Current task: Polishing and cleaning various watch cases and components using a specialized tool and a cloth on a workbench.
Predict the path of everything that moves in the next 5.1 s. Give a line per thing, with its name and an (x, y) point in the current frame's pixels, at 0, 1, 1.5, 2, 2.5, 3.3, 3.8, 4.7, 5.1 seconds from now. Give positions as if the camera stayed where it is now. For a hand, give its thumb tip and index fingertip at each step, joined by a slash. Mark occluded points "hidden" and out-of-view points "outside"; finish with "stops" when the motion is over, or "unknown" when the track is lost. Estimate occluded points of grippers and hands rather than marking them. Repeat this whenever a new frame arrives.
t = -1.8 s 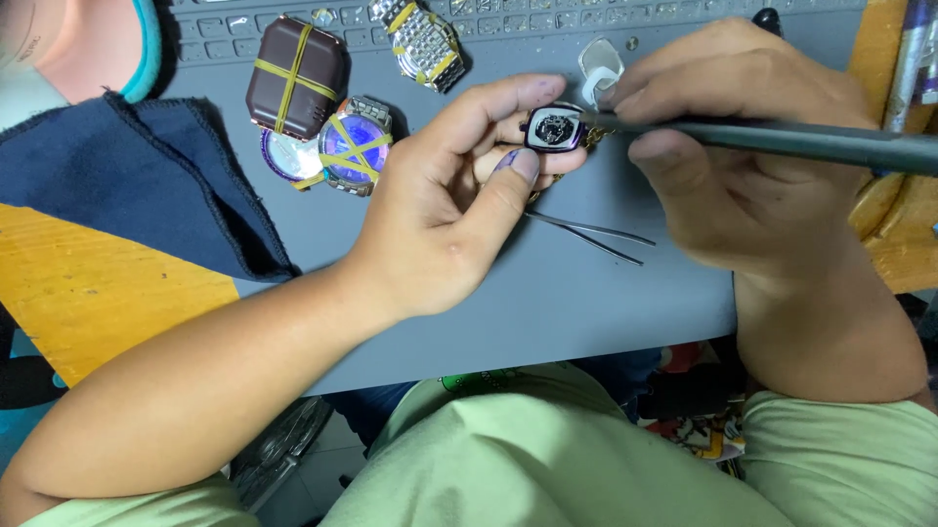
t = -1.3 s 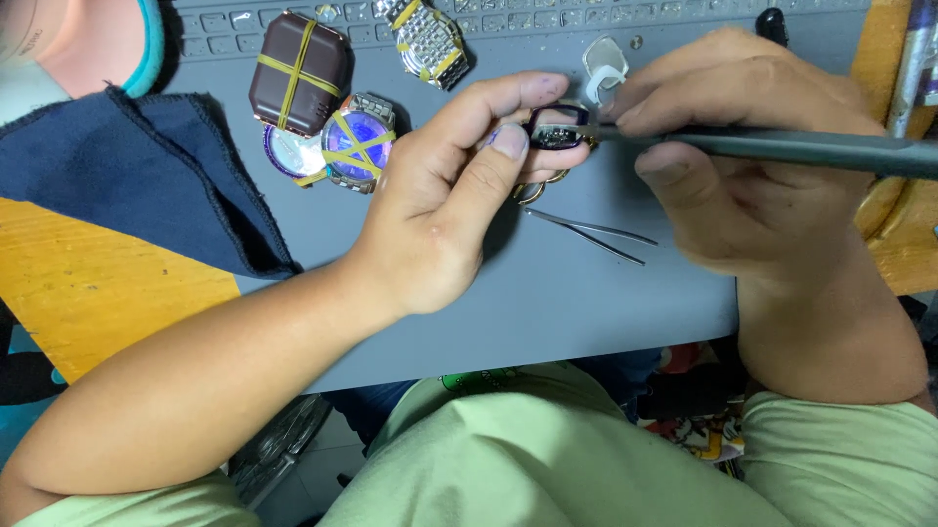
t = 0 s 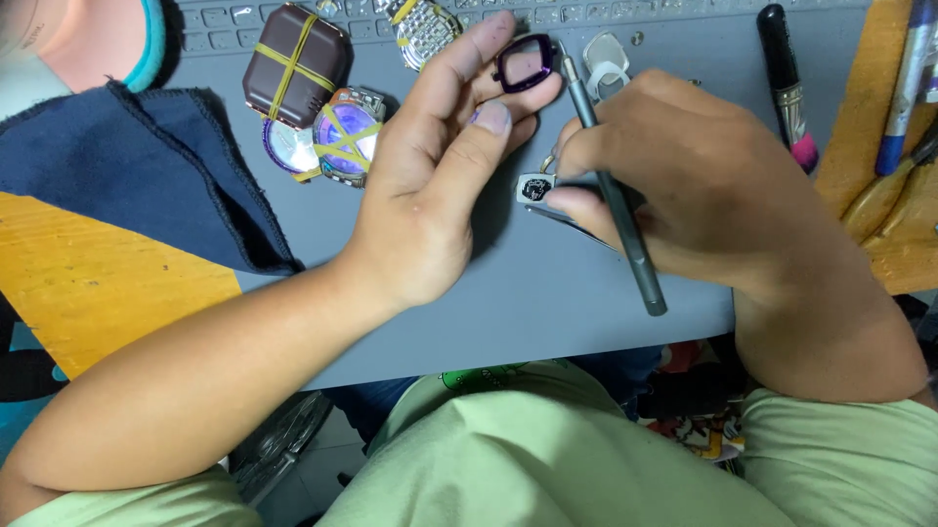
dark grey precision screwdriver: (613, 190) (558, 209) (661, 146) (688, 157) (775, 124) (744, 157) outside (729, 157) (744, 139)
cream watch dial with movement: (536, 189) (522, 192) (622, 98) (655, 75) (623, 137) (588, 152) (573, 146) (573, 141) (574, 154)
purple and gold watch case: (525, 63) (494, 88) (523, 130) (524, 138) (515, 167) stops
left hand: (495, 113)/(503, 26) (491, 87)/(499, 66) (517, 136)/(545, 128) (534, 137)/(567, 91) (597, 193)/(594, 88) (578, 174)/(587, 114) (558, 169)/(568, 107) (561, 170)/(572, 105) (560, 181)/(577, 118)
right hand: (556, 191)/(578, 178) (534, 184)/(547, 193) (617, 108)/(646, 85) (643, 82)/(684, 61) (672, 122)/(663, 75) (620, 144)/(660, 96) (873, 55)/(902, 53) (784, 131)/(817, 90) (768, 178)/(713, 137)

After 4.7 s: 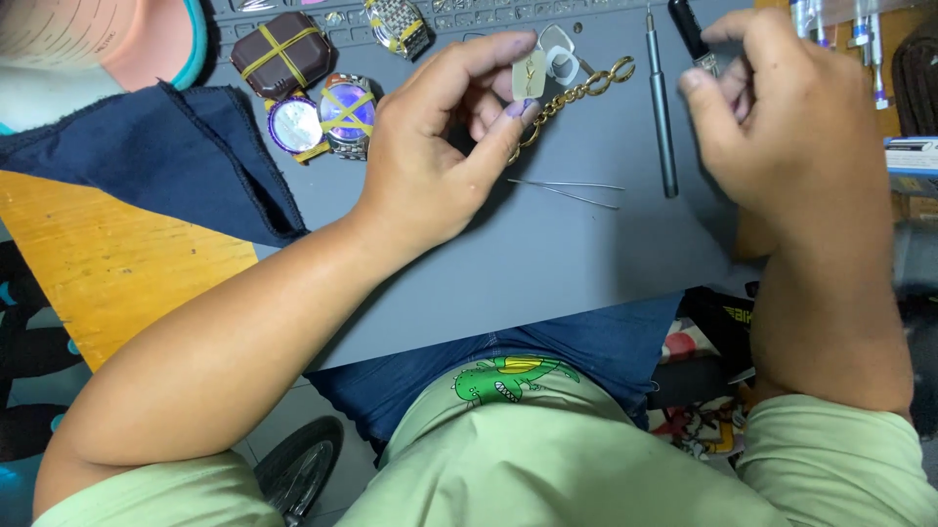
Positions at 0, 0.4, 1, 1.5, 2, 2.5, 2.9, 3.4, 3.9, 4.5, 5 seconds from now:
dark grey precision screwdriver: (661, 105) (667, 85) outside (687, 60) (685, 71) stops
cream watch dial with movement: (529, 75) (532, 84) (524, 49) (539, 62) (540, 65) (542, 67) stops
left hand: (524, 103)/(524, 43) (525, 113)/(529, 51) (521, 81)/(520, 16) (532, 90)/(536, 30) (534, 90)/(536, 30) (535, 91)/(538, 32) (538, 91)/(538, 35) stops
right hand: (696, 76)/(713, 41) (692, 113)/(644, 89) outside (650, 74)/(651, 37) (641, 92)/(653, 46) (646, 84)/(655, 44) (648, 92)/(639, 49) (644, 78)/(645, 42) (646, 80)/(648, 41) (643, 78)/(648, 44) (640, 86)/(643, 47)

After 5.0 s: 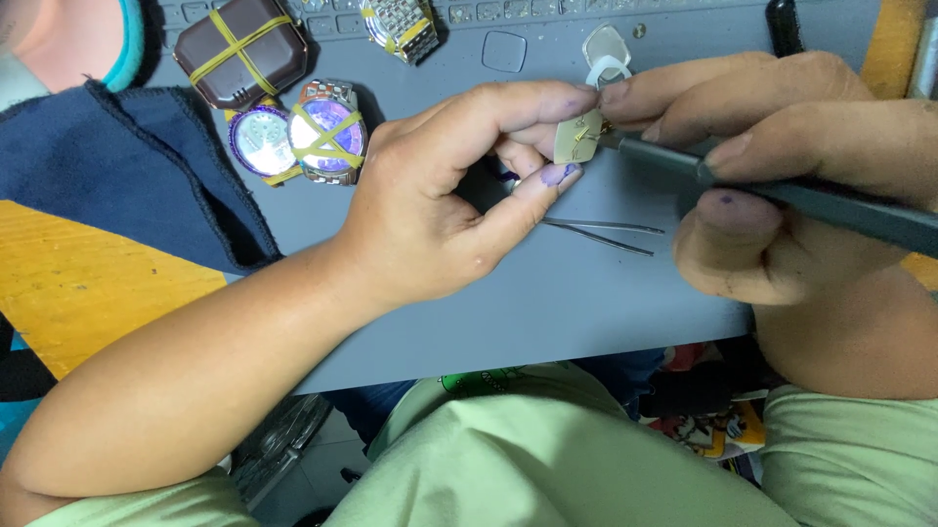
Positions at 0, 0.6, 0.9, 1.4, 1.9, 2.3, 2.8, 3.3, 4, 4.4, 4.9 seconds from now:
dark grey precision screwdriver: (774, 187) (770, 189) (769, 189) (772, 189) (769, 190) (769, 190) (772, 186) (759, 195) stops
right hand: (708, 183)/(725, 142) (708, 185)/(730, 146) (710, 190)/(735, 150) (710, 189)/(726, 148) (712, 201)/(733, 149) (719, 201)/(733, 152) (756, 184)/(771, 157) (706, 205)/(730, 166) (703, 201)/(721, 157) (694, 206)/(725, 177) (737, 210)/(754, 166)

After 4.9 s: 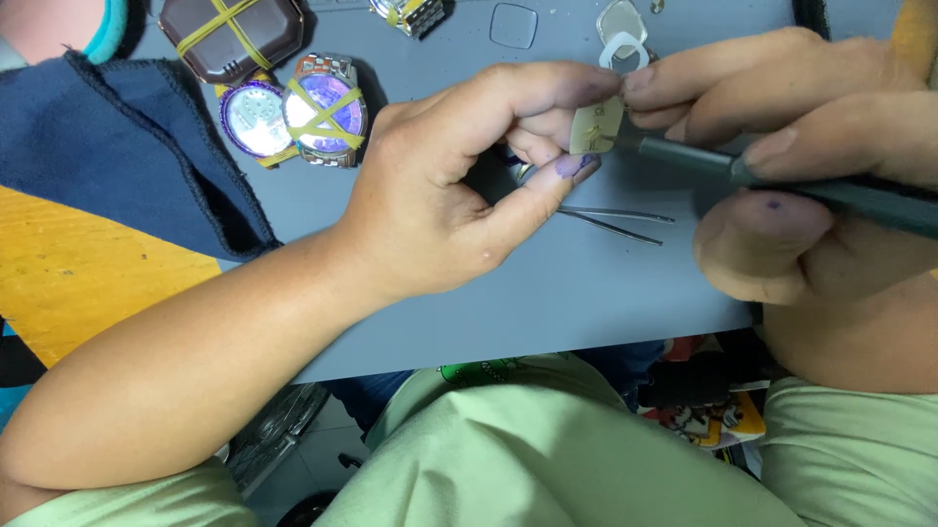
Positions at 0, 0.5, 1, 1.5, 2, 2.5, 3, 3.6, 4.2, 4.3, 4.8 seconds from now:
dark grey precision screwdriver: (788, 180) (776, 183) (781, 187) (775, 181) (775, 181) (770, 191) (777, 174) stops
right hand: (767, 199)/(786, 151) (719, 203)/(757, 164) (736, 207)/(767, 161) (717, 193)/(752, 161) (724, 189)/(753, 152) (705, 201)/(740, 165) (733, 186)/(763, 148) (736, 186)/(766, 153) (739, 170)/(781, 150) (737, 174)/(775, 155) (744, 152)/(781, 156)

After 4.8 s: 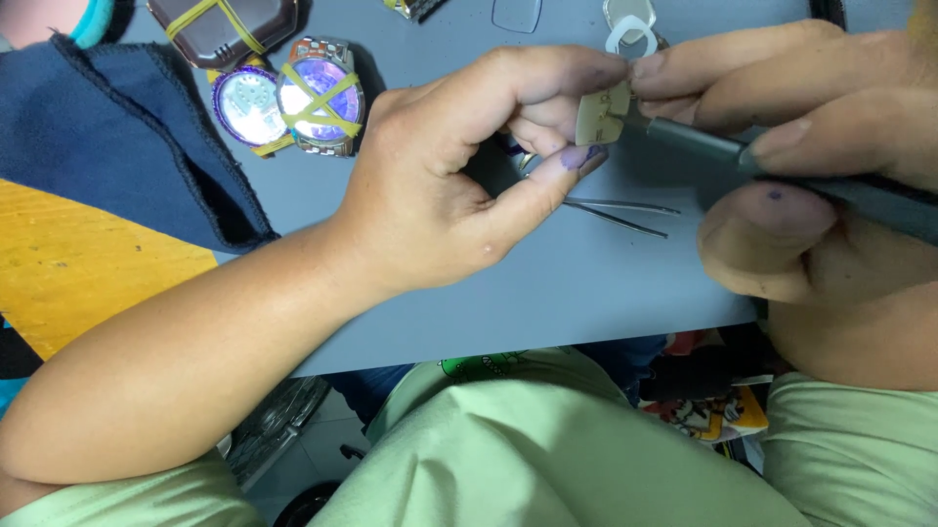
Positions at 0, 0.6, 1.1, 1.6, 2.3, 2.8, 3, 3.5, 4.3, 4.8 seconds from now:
dark grey precision screwdriver: (794, 171) (801, 165) (801, 167) (803, 162) (790, 178) (796, 162) (795, 166) (782, 174) stops
right hand: (754, 144)/(794, 148) (756, 157)/(792, 141) (756, 181)/(803, 153) (767, 167)/(795, 150) (736, 182)/(764, 152) (767, 170)/(790, 146) (765, 164)/(797, 148) (744, 190)/(774, 149) (736, 181)/(756, 148) (739, 185)/(761, 146)

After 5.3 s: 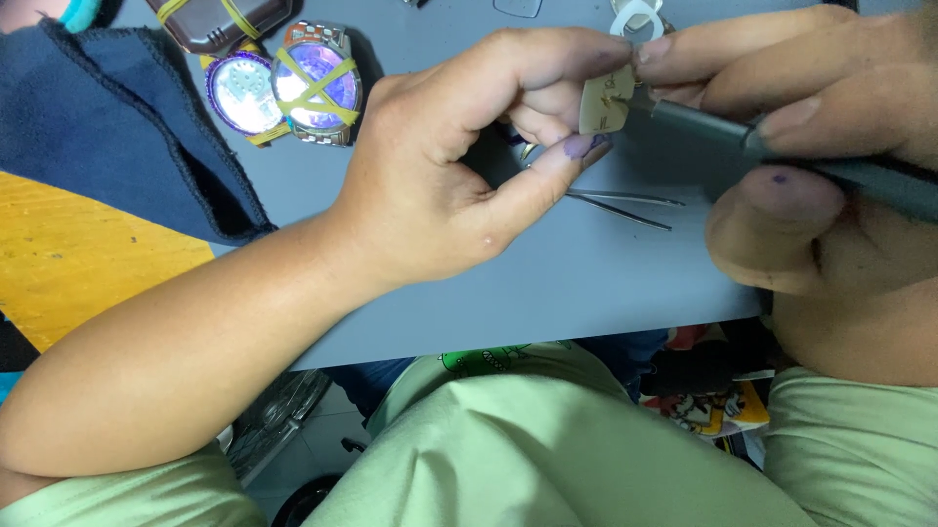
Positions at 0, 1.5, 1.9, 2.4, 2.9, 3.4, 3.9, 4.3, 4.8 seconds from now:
dark grey precision screwdriver: (794, 152) (797, 164) (797, 152) (803, 175) (811, 160) (800, 163) (795, 167) (804, 156) (802, 163)
right hand: (766, 161)/(792, 145) (760, 167)/(791, 133) (759, 154)/(794, 139) (756, 175)/(783, 141) (777, 157)/(808, 144) (784, 152)/(814, 138) (764, 154)/(797, 154) (787, 152)/(808, 136) (757, 168)/(786, 138)

